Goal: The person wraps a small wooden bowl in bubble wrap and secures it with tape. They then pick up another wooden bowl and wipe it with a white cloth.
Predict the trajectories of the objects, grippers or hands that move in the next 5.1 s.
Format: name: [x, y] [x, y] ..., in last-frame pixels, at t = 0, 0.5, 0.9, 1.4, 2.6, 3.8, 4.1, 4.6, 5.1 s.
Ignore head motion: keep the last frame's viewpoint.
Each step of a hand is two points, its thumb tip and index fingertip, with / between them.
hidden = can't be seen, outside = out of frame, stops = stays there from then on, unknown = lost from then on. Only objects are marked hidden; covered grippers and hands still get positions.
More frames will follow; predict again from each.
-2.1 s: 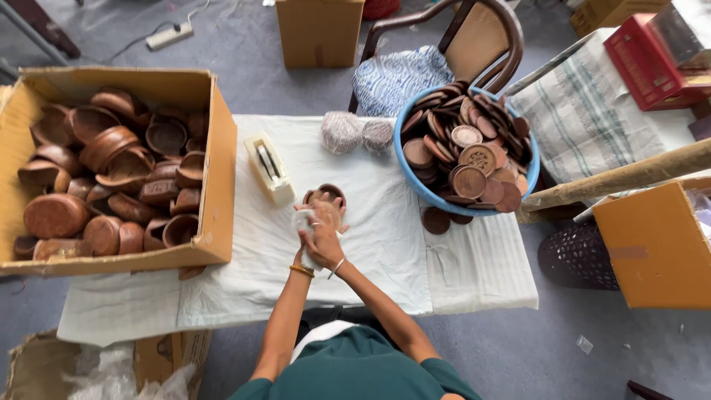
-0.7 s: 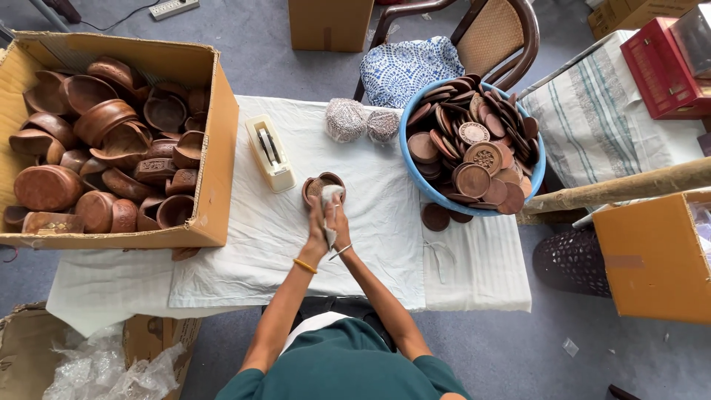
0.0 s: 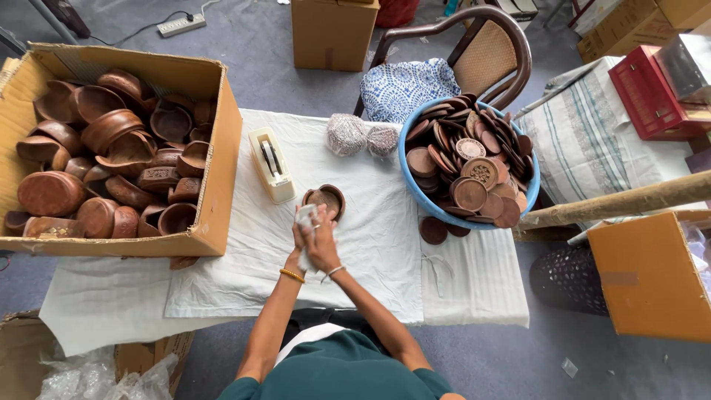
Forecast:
white wiping cloth: [304, 222] [314, 219] [329, 230] [325, 222] [308, 214] [334, 220] [323, 201] [335, 225] [311, 210]
round wooden coaster: [310, 223] [306, 223] hidden hidden hidden hidden [319, 221] [329, 218] [325, 220]
left hand: [297, 210]/[326, 204] [295, 207]/[312, 200] [310, 206]/[341, 202] [305, 209]/[336, 199] [307, 203]/[337, 198] [300, 203]/[340, 197] [306, 203]/[333, 199] [327, 207]/[325, 203] [305, 212]/[328, 196]
right hand: [309, 224]/[313, 209] [323, 225]/[324, 202] [314, 210]/[310, 200] [315, 214]/[307, 204] [310, 222]/[313, 201] [300, 220]/[295, 205] [330, 200]/[328, 196] [344, 207]/[335, 201] [314, 218]/[319, 198]

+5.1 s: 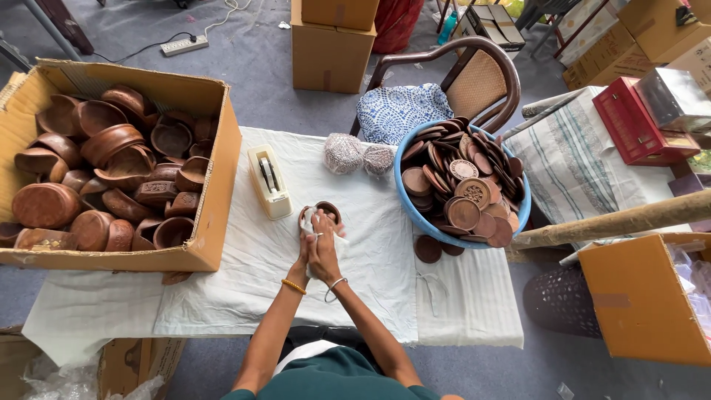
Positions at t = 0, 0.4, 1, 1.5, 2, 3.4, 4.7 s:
white wiping cloth: [312, 223] [334, 220] [313, 226] [309, 233] [318, 226] [364, 251] [402, 175]
round wooden coaster: [325, 235] [322, 236] [315, 229] [310, 223] [310, 238] [295, 228] [314, 214]
left hand: [306, 225]/[328, 211] [312, 220]/[336, 217] [307, 226]/[327, 212] [294, 219]/[317, 213] [294, 220]/[315, 213] [295, 229]/[288, 220] [314, 258]/[313, 228]
right hand: [315, 232]/[319, 212] [333, 222]/[335, 208] [313, 232]/[322, 213] [313, 237]/[319, 218] [318, 232]/[325, 216] [355, 240]/[360, 243] [401, 180]/[407, 172]

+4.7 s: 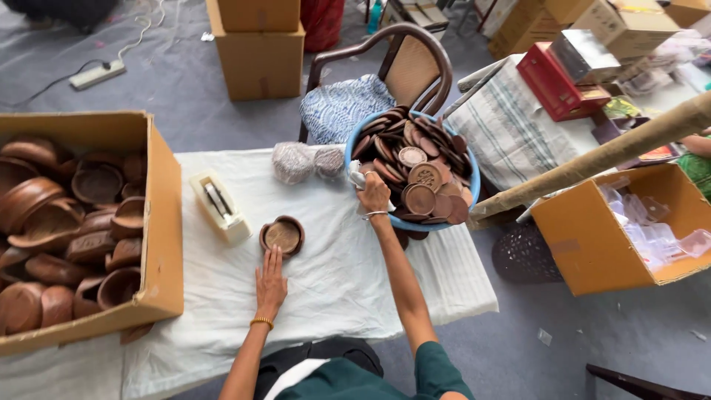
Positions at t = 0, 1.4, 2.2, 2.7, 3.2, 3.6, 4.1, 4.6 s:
white wiping cloth: [358, 176] [356, 169] [276, 249] [298, 221] [311, 248] [267, 278] [296, 246] [301, 246]
round wooden coaster: hidden [373, 167] [268, 249] [279, 253] [282, 264] [287, 268] [292, 271] [299, 262]
left hand: [287, 275]/[278, 246] [285, 253]/[283, 243] [251, 236]/[280, 221] [258, 237]/[288, 226] [264, 243]/[290, 232] [253, 254]/[280, 232] [292, 257]/[304, 256] [295, 248]/[296, 241]
right hand: [358, 180]/[362, 172] [353, 174]/[363, 168] [273, 226]/[273, 208] [280, 216]/[297, 197] [274, 233]/[272, 219] [252, 264]/[250, 242] [293, 233]/[297, 239] [312, 232]/[302, 226]

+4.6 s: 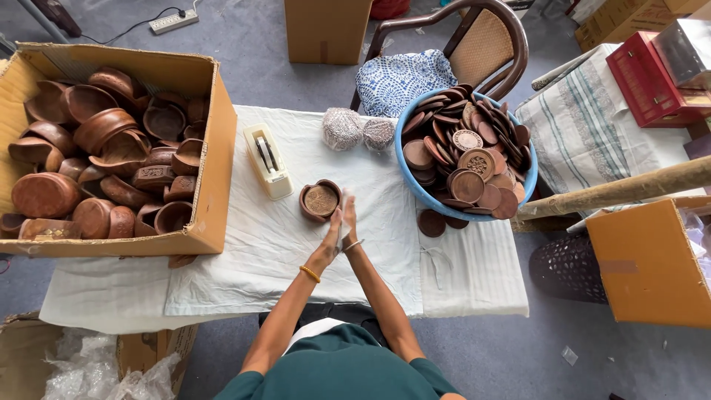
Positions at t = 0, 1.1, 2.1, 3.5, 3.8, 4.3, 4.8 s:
white wiping cloth: [343, 211] [352, 220] [334, 220] [296, 212] [311, 200] [320, 228] [305, 226]
round wooden coaster: [340, 226] hidden hidden hidden [305, 224] hidden hidden
left hand: [339, 211]/[340, 205] [305, 203]/[333, 195] [278, 205]/[306, 193] [268, 202]/[299, 192] [278, 210]/[307, 197] [276, 215]/[301, 204] [261, 211]/[283, 207]
right hand: [357, 199]/[347, 193] [309, 212]/[308, 202] [295, 219]/[290, 208] [289, 224]/[286, 200] [307, 201]/[304, 180] [296, 237]/[282, 214] [284, 237]/[275, 215]

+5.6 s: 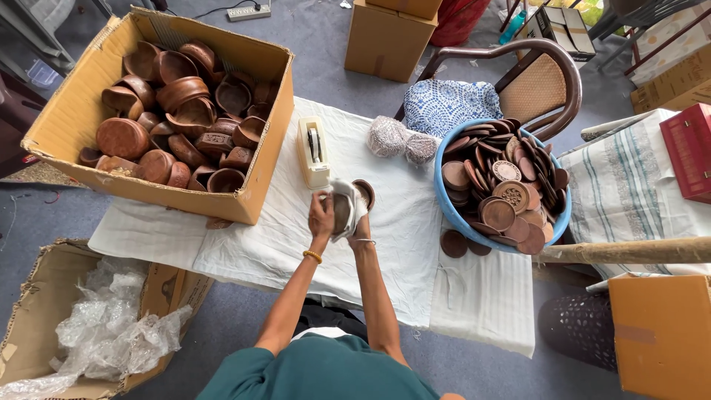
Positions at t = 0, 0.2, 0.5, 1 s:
white wiping cloth: [352, 207] [340, 201] [364, 200] [395, 249]
round wooden coaster: [339, 212] [334, 208] [344, 216] [341, 195]
left hand: [333, 194]/[329, 196] [328, 190]/[349, 188] [341, 198]/[356, 191] [343, 194]/[333, 185]
right hand: [351, 193]/[348, 187] [344, 194]/[347, 180] [371, 192]/[371, 192] [398, 244]/[401, 243]

